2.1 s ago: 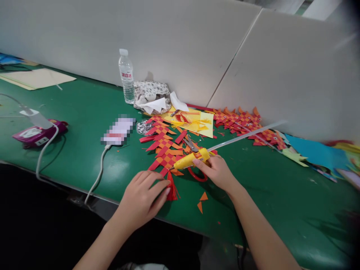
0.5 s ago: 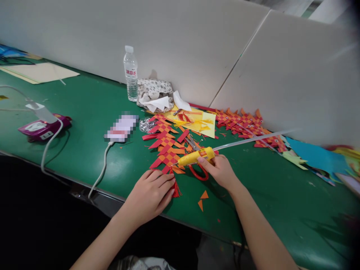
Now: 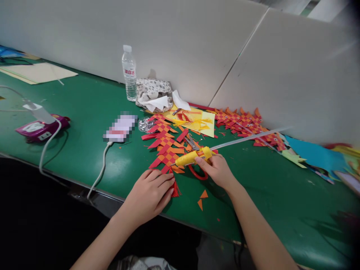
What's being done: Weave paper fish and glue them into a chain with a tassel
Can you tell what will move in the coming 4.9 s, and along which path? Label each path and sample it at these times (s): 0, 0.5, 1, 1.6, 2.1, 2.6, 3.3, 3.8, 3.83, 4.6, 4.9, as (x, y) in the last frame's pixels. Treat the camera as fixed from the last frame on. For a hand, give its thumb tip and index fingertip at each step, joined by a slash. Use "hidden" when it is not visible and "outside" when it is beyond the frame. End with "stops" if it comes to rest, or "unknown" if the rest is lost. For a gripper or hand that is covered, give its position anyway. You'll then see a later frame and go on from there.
yellow hot glue gun: (195, 157) (194, 157) (194, 157) (194, 157) (194, 158) (196, 157) (190, 158) (189, 149) (188, 149) (175, 147) (175, 146)
right hand: (195, 158)/(207, 169) (195, 157)/(208, 168) (196, 158)/(208, 169) (196, 157)/(208, 168) (194, 159)/(205, 168) (195, 158)/(207, 169) (191, 160)/(204, 170) (188, 153)/(207, 161) (186, 152)/(206, 161) (172, 152)/(192, 151) (171, 150)/(191, 149)

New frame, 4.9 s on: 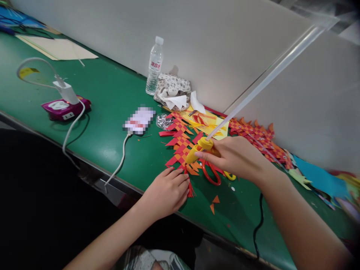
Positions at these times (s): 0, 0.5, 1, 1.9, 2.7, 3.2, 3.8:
yellow hot glue gun: (200, 149) (199, 150) (197, 152) (206, 154) (218, 165) stops
right hand: (197, 154)/(215, 155) (196, 154)/(213, 153) (195, 158)/(212, 154) (204, 160)/(220, 161) (216, 167)/(228, 182) (216, 167)/(226, 182) (216, 165)/(223, 179)

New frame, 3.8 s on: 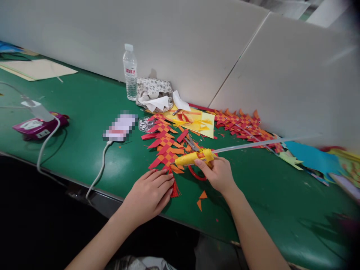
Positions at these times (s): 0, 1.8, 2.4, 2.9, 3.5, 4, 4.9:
yellow hot glue gun: (196, 157) (245, 151) (270, 147) stops
left hand: (171, 192)/(178, 183) (147, 174)/(154, 170) (154, 178)/(159, 176) (152, 175)/(158, 172) (184, 166)/(184, 165) (149, 132)/(142, 134) (169, 152)/(160, 156)
right hand: (195, 159)/(206, 173) (245, 144)/(243, 155) (196, 162)/(184, 153) (187, 155)/(187, 156) (200, 160)/(194, 158) (254, 160)/(249, 155) (187, 151)/(180, 145)

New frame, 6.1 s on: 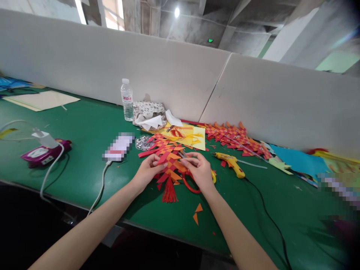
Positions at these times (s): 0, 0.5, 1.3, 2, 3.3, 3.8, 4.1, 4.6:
red and orange woven paper fish chain with tassel: (168, 158) (163, 157) (165, 156) (175, 157) (179, 157) (168, 162) (166, 161) (169, 165)
left hand: (169, 164)/(160, 164) (166, 161)/(156, 162) (166, 162)/(157, 162) (171, 171)/(164, 165) (160, 156)/(165, 162) (160, 153)/(162, 147) (164, 160)/(160, 144) (163, 164)/(161, 149)
right hand: (183, 160)/(187, 155) (224, 147)/(231, 152) (186, 159)/(183, 155) (186, 157)/(186, 158) (189, 158)/(189, 157) (179, 168)/(180, 166) (175, 170)/(175, 168) (173, 174)/(173, 171)

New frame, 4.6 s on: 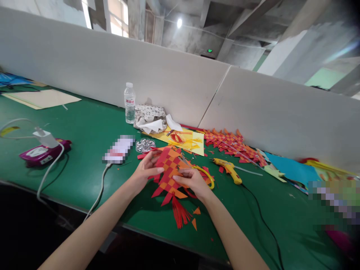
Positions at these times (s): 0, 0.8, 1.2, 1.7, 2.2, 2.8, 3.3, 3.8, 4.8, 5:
red and orange woven paper fish chain with tassel: (170, 169) (163, 162) (161, 162) (172, 157) (175, 151) (191, 138) (197, 144) (199, 150) (210, 152) (205, 140)
left hand: (164, 168)/(162, 153) (149, 152)/(146, 146) (147, 147)/(145, 141) (167, 146)/(164, 139) (174, 149)/(174, 140) (169, 149)/(172, 159) (180, 173)/(177, 162) (176, 166)/(174, 161) (185, 176)/(183, 160) (178, 156)/(175, 147)
right hand: (174, 178)/(174, 175) (174, 180)/(174, 176) (176, 181)/(177, 175) (199, 152)/(198, 150) unknown

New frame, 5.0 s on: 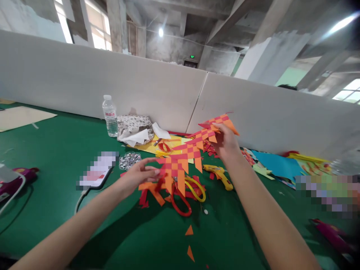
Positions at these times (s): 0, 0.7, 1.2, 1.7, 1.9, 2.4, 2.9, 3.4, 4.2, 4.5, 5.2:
red and orange woven paper fish chain with tassel: (188, 151) (201, 143) (191, 141) (183, 151) stops
red paper strip: (164, 168) (164, 168) (164, 168) (164, 168) (164, 168) (158, 157) (154, 138) (156, 151) (167, 181) (126, 136) (150, 172)
left hand: (162, 172)/(160, 160) (182, 136)/(181, 136) (173, 136)/(172, 135) (154, 139)/(159, 141) (154, 149)/(155, 151) (161, 161)/(157, 158) (157, 144)/(154, 138) (163, 156)/(158, 152) (160, 167)/(160, 160) (129, 146)/(131, 145) (156, 166)/(157, 165)
right hand: (213, 126)/(213, 127) (230, 144)/(232, 144) (218, 143)/(223, 140) (208, 147)/(214, 140) (190, 158)/(189, 156) (186, 176)/(187, 179) (160, 187)/(164, 189) (172, 169)/(171, 165) (166, 171)/(168, 167) (165, 174)/(165, 163) (172, 168)/(174, 162)

